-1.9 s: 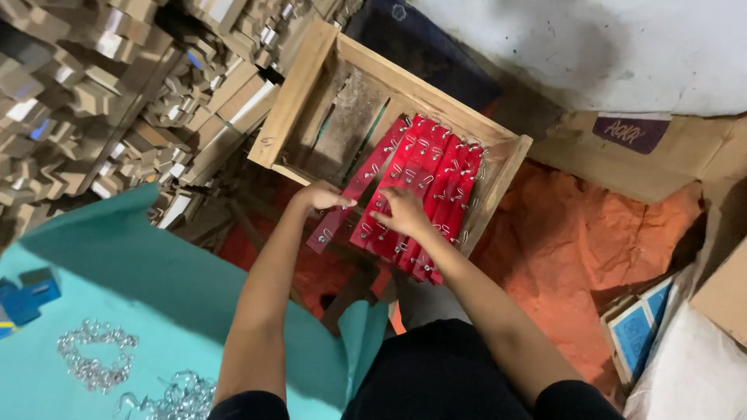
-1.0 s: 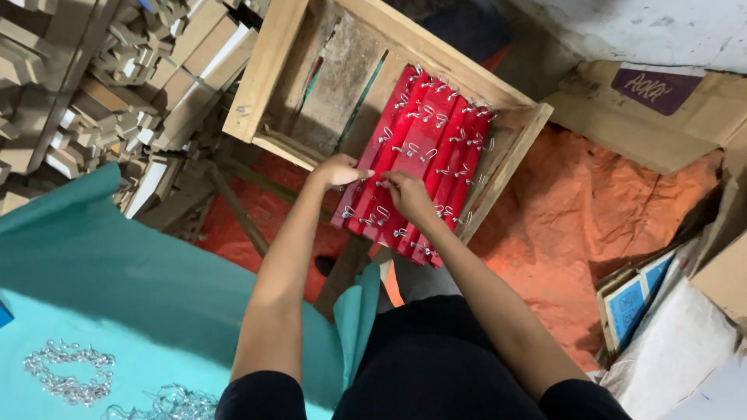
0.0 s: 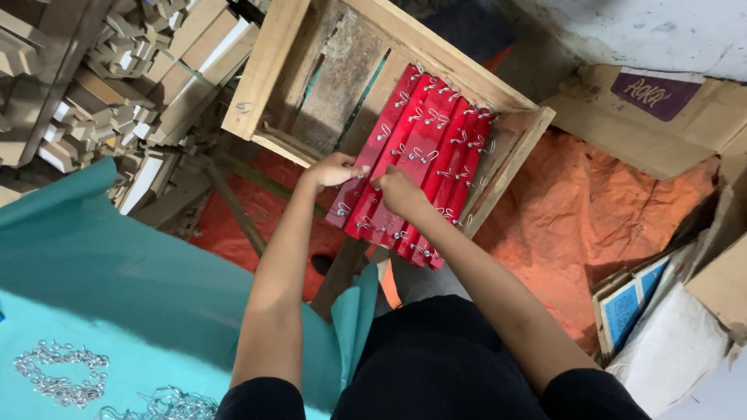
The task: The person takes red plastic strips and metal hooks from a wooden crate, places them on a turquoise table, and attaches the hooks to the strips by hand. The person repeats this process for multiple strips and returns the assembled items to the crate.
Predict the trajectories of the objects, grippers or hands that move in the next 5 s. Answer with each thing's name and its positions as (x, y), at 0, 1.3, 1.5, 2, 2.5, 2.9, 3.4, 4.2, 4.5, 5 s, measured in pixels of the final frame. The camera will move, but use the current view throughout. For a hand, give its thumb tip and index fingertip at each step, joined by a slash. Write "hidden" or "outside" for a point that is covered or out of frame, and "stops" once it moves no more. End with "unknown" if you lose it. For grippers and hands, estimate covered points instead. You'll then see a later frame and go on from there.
left hand: (366, 168)/(361, 166) (189, 345)/(181, 310) outside outside outside outside outside outside outside outside
right hand: (388, 193)/(375, 193) (175, 357)/(162, 355) outside outside outside outside outside outside outside outside

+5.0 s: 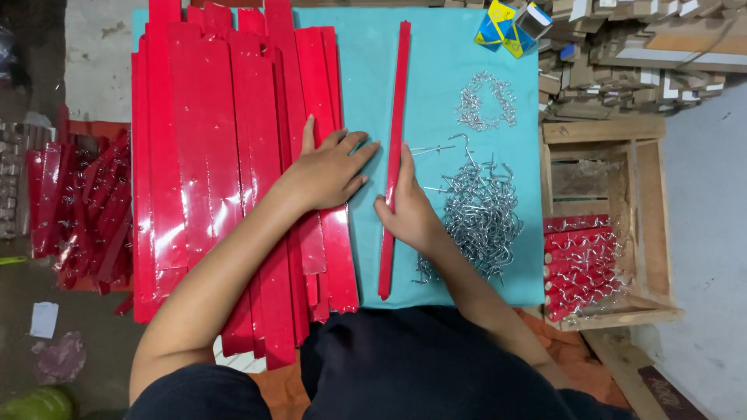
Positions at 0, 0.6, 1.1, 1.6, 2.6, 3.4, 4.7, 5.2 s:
small metal screw eye: hidden hidden hidden hidden (410, 75) (384, 70) (380, 74) (377, 71)
left hand: (362, 179)/(371, 149) (357, 185)/(383, 138) (357, 185)/(371, 141) (360, 185)/(388, 144) stops
right hand: (379, 196)/(401, 140) (379, 193)/(405, 149) (374, 192)/(390, 177) (378, 176)/(401, 181) (415, 79)/(411, 66) (386, 68)/(384, 70) (386, 77)/(388, 80) (380, 69)/(376, 69)

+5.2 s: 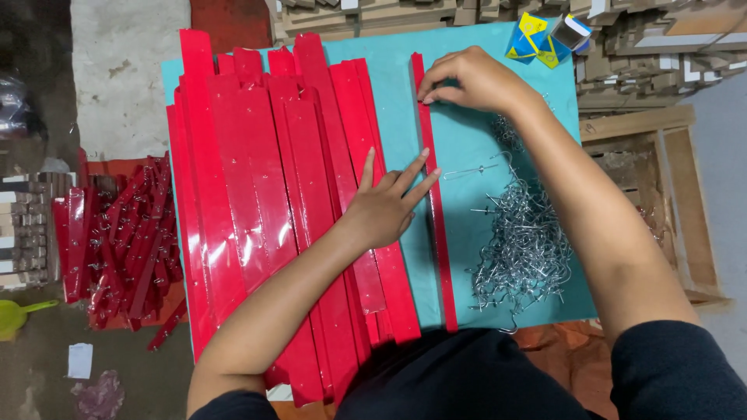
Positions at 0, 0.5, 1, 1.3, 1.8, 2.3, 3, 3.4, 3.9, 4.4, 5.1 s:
right hand: (425, 99)/(421, 99) (423, 100)/(431, 100) (424, 101)/(420, 99) (426, 104)/(434, 107) (422, 104)/(422, 101) (419, 103)/(431, 101) (424, 99)/(432, 104) (424, 103)/(423, 100) (424, 106)/(426, 99) (426, 102)/(438, 102) (437, 97)/(429, 99)

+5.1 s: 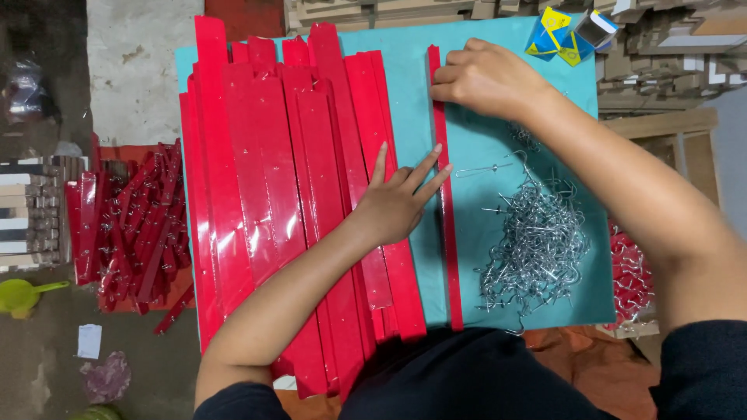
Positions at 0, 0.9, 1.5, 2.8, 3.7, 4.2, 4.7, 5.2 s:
red plastic strip: (446, 188) (448, 170) (450, 161) (450, 173) stops
small metal screw eye: (434, 91) (442, 76) (448, 64) hidden hidden hidden hidden hidden
small metal screw eye: hidden hidden (537, 98) (458, 246) (451, 250) stops
left hand: (419, 207)/(449, 168) (425, 210)/(452, 166) (426, 210)/(456, 169) (428, 227)/(459, 193) stops
right hand: (453, 91)/(444, 93) (444, 75)/(451, 83) (544, 99)/(536, 99) (456, 252)/(459, 246) (456, 253)/(455, 248) (445, 261)/(452, 226) (453, 252)/(455, 251) (457, 254)/(450, 245)

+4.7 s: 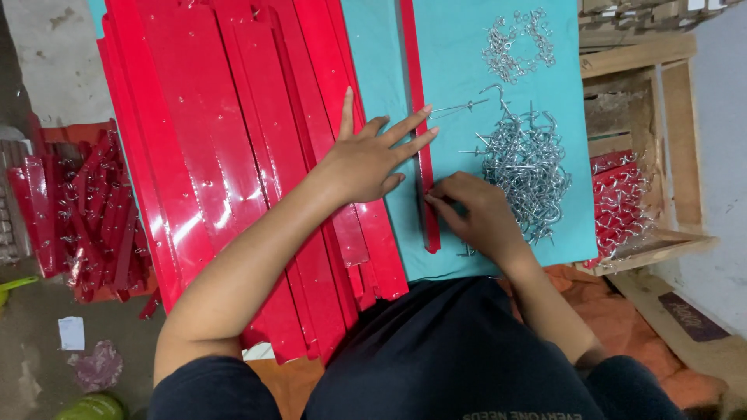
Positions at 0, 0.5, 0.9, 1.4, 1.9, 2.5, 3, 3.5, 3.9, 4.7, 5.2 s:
right hand: (428, 200)/(429, 198) (431, 200)/(423, 192) (426, 193)/(435, 200) (442, 197)/(432, 196) (430, 212)/(433, 194) (422, 197)/(441, 199) (432, 200)/(431, 197) (430, 209)/(428, 182) (429, 200)/(432, 195) (431, 199)/(430, 196) (431, 206)/(432, 189)

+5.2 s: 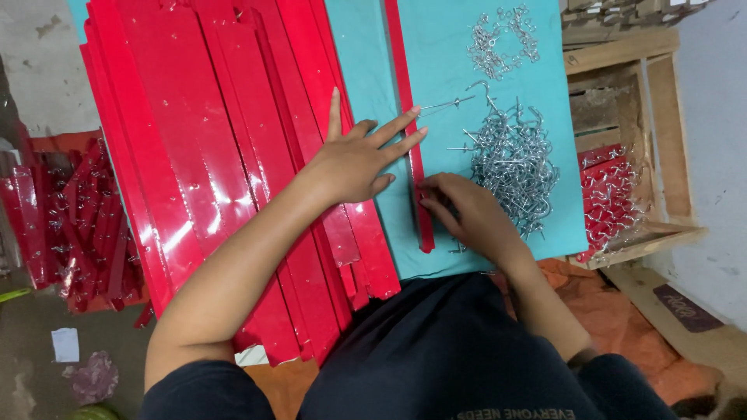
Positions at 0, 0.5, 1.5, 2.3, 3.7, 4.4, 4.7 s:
red plastic strip: (407, 111) (410, 111) (392, 109) (392, 115) (393, 113) stops
metal wire hook: (483, 89) (483, 89) (482, 88) (437, 209) (422, 234) stops
left hand: (388, 179)/(419, 134) (391, 178)/(422, 134) (382, 178)/(391, 148) (384, 211)/(403, 196) (386, 211)/(401, 196) (399, 192)/(405, 179) (406, 181)/(405, 170)
right hand: (420, 202)/(420, 185) (421, 194)/(433, 202) (494, 95)/(496, 96) (430, 225)/(431, 203) (418, 236)/(418, 228) (469, 154)/(468, 139) (472, 154)/(471, 143)

